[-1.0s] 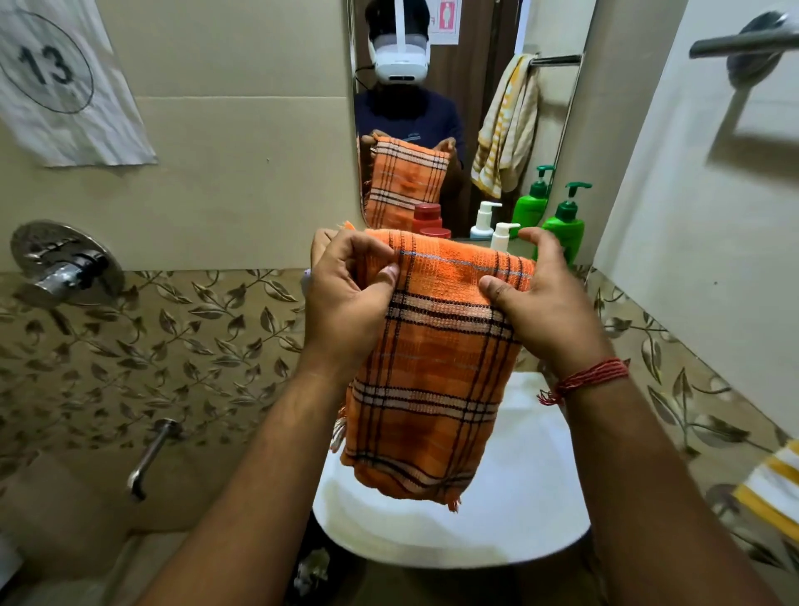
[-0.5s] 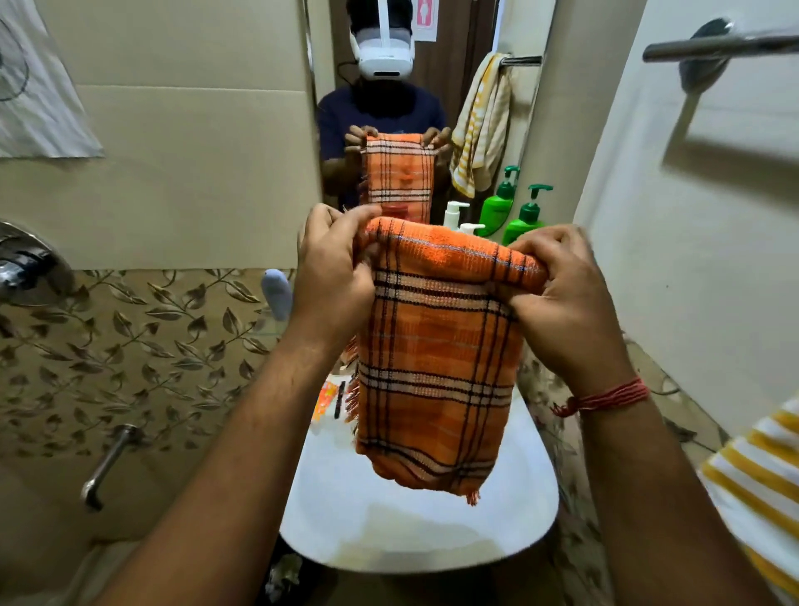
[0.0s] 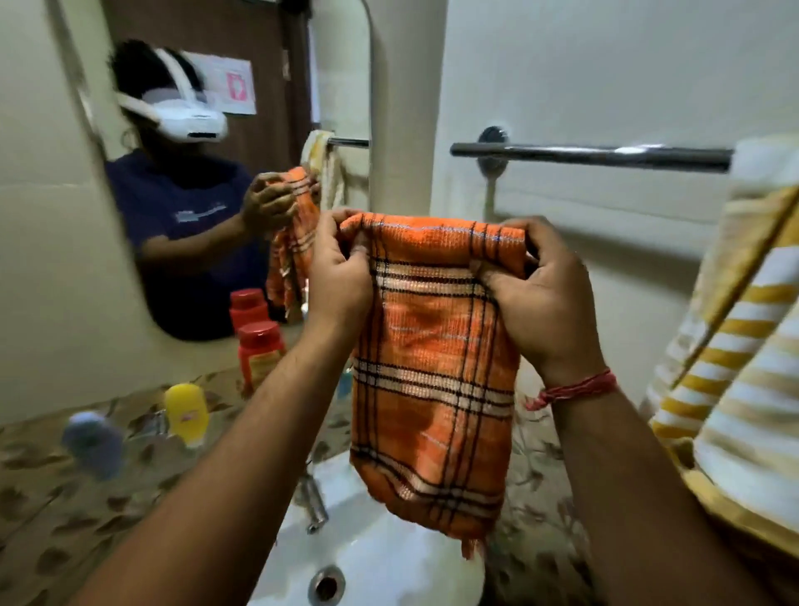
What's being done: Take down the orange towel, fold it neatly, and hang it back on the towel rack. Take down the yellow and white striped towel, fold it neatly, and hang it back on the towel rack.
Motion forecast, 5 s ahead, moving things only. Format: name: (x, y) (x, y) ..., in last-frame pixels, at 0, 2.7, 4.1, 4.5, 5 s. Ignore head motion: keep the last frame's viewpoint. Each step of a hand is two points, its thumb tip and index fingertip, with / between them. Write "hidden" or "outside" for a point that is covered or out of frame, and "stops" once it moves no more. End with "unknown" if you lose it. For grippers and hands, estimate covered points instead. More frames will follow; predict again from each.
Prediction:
orange plaid towel: (433, 369) (525, 234) (530, 241) (525, 245) (501, 222)
left hand: (361, 234)/(369, 218) (430, 277)/(430, 278) (474, 163)/(474, 125) (510, 147)/(516, 129) (585, 151)/(591, 76)
right hand: (475, 263)/(488, 238) (478, 134)/(513, 158) (477, 154)/(521, 141) (511, 172)/(545, 146) (609, 182)/(712, 59)

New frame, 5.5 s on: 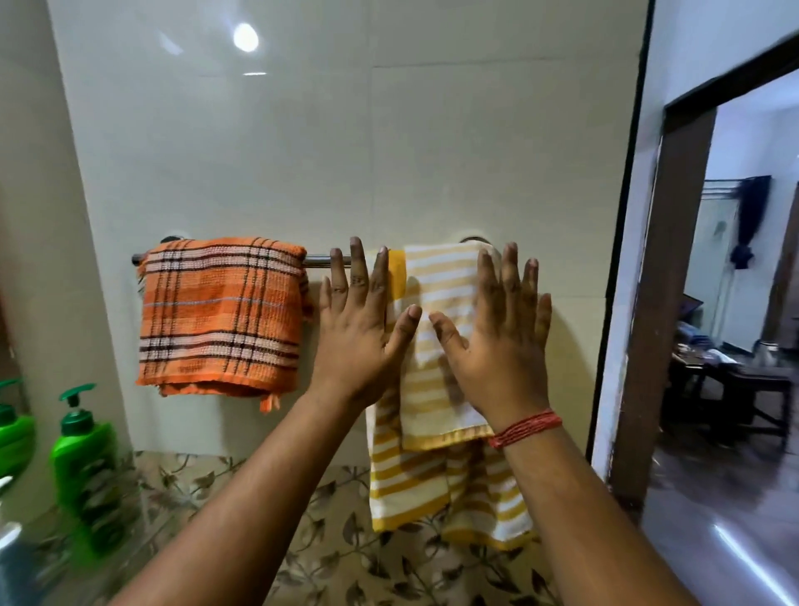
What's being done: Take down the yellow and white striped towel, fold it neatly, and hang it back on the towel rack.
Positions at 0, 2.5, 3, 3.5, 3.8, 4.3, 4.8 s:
yellow and white striped towel: (439, 394) outside outside outside outside (360, 569) (345, 598)
left hand: (413, 307)/(381, 247) outside outside outside (169, 567)/(204, 532) outside (140, 605)/outside

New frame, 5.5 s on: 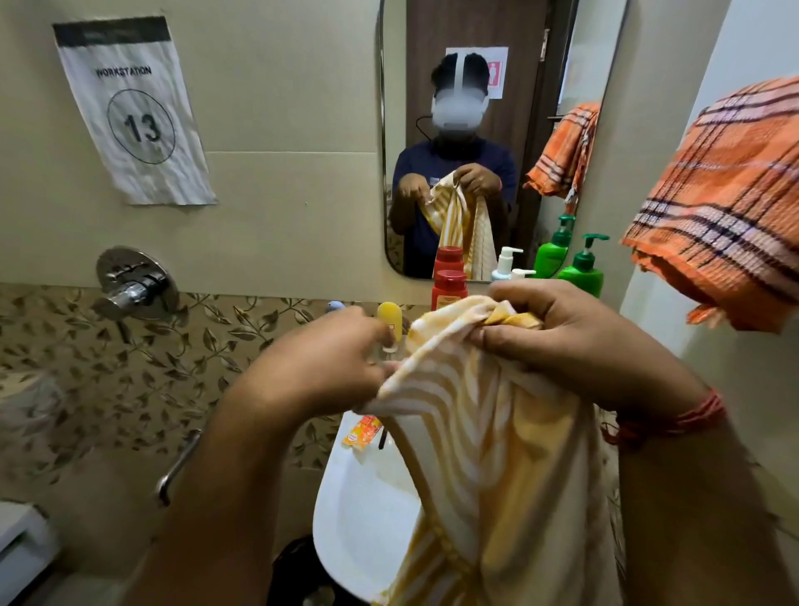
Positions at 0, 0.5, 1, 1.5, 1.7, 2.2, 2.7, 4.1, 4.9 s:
yellow and white striped towel: (499, 456) (434, 471) (449, 411) (437, 409) (439, 446) (445, 450) (447, 458) (416, 432) (413, 416)
left hand: (410, 360)/(396, 361) (471, 284)/(460, 231) (228, 198)/(238, 212) (309, 216)/(319, 244) (457, 309)/(459, 265) (442, 299)/(430, 255) (457, 319)/(450, 277) (393, 254)/(427, 281) (395, 310)/(395, 279)
right hand: (471, 332)/(462, 330) (441, 282)/(440, 274) (552, 285)/(546, 300) (517, 318)/(513, 330) (466, 309)/(462, 326) (475, 330)/(461, 335) (469, 338)/(476, 351) (415, 335)/(420, 342) (417, 300)/(426, 314)

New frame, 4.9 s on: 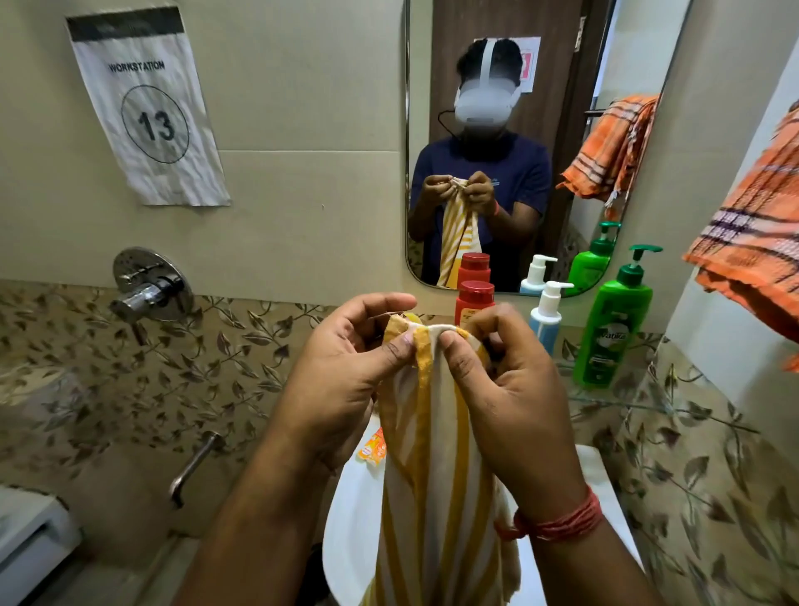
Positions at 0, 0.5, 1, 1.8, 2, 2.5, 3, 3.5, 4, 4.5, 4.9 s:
yellow and white striped towel: (437, 475) (439, 484) (433, 510) (333, 518) (205, 571) outside outside outside outside (342, 587) (388, 601)
left hand: (418, 342)/(418, 304) (421, 335)/(430, 310) (429, 339)/(432, 314) (278, 295)/(286, 280) (138, 290)/(144, 270) outside (121, 362)/(115, 352) (184, 349)/(177, 336) (238, 340)/(241, 324) (159, 300)/(157, 275) (246, 314)/(257, 295)
right hand: (444, 331)/(455, 347) (445, 329)/(450, 336) (437, 333)/(444, 337) (333, 426)/(321, 422) (185, 465)/(186, 474) (55, 438)/(41, 447) (168, 493)/(179, 509) (314, 548)/(327, 557) (438, 601)/outside (461, 550)/(455, 559) (496, 483)/(478, 484)

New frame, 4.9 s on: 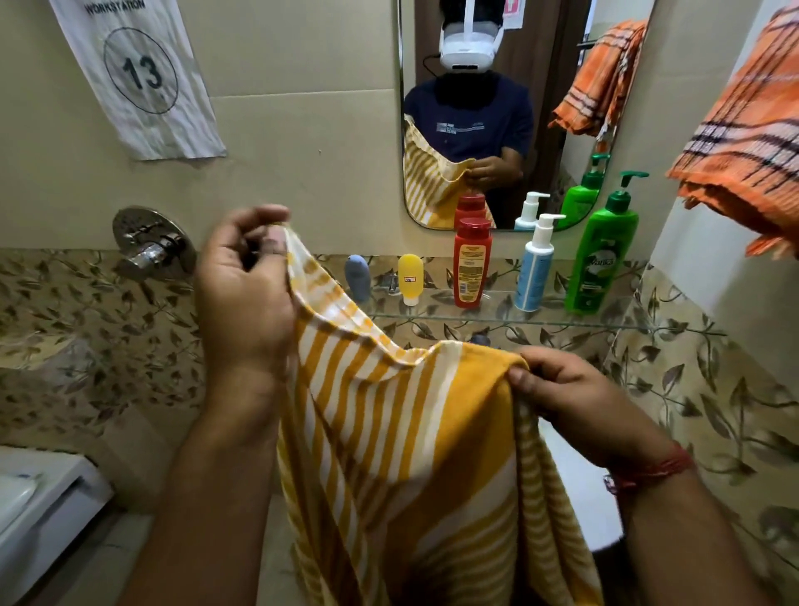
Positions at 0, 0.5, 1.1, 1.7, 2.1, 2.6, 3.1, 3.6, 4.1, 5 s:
yellow and white striped towel: (418, 456) (468, 463) (461, 456) (440, 435) (428, 408) (411, 432) (402, 444) (416, 431) (449, 456) (403, 416)
left hand: (274, 235)/(286, 214) (466, 331)/(467, 336) (464, 328)/(466, 330) (435, 296)/(432, 301) (379, 259)/(380, 272) (434, 314)/(431, 319) (384, 325)/(379, 329) (384, 324)/(378, 302) (456, 356)/(446, 339) (377, 267)/(376, 260)
right hand: (502, 366)/(485, 376) (466, 334)/(458, 338) (474, 352)/(466, 363) (466, 383)/(460, 400) (491, 360)/(475, 364) (440, 339)/(423, 328) (445, 354)/(444, 345) (484, 375)/(471, 368) (452, 351)/(461, 344) (488, 432)/(499, 443)

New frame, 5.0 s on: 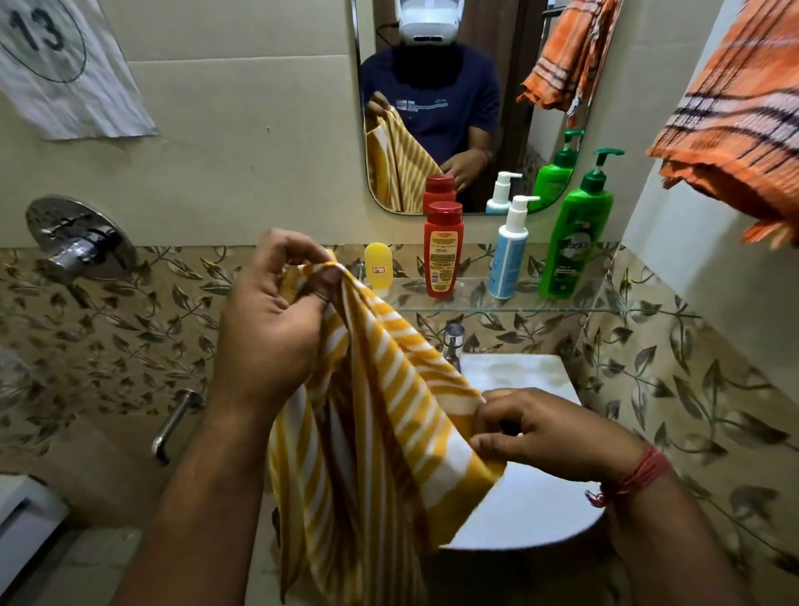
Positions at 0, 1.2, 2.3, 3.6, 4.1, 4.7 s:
yellow and white striped towel: (375, 437) (375, 440) (437, 442) (410, 479) (400, 478) (401, 480)
left hand: (336, 267)/(332, 262) (329, 302)/(335, 293) (359, 302)/(356, 299) (407, 346)/(407, 307) (398, 344)/(401, 312) (404, 335)/(412, 318)
right hand: (469, 441)/(481, 452) (452, 408)/(486, 426) (637, 322)/(622, 327) (433, 351)/(406, 351) (407, 344)/(405, 341) (412, 333)/(417, 332)

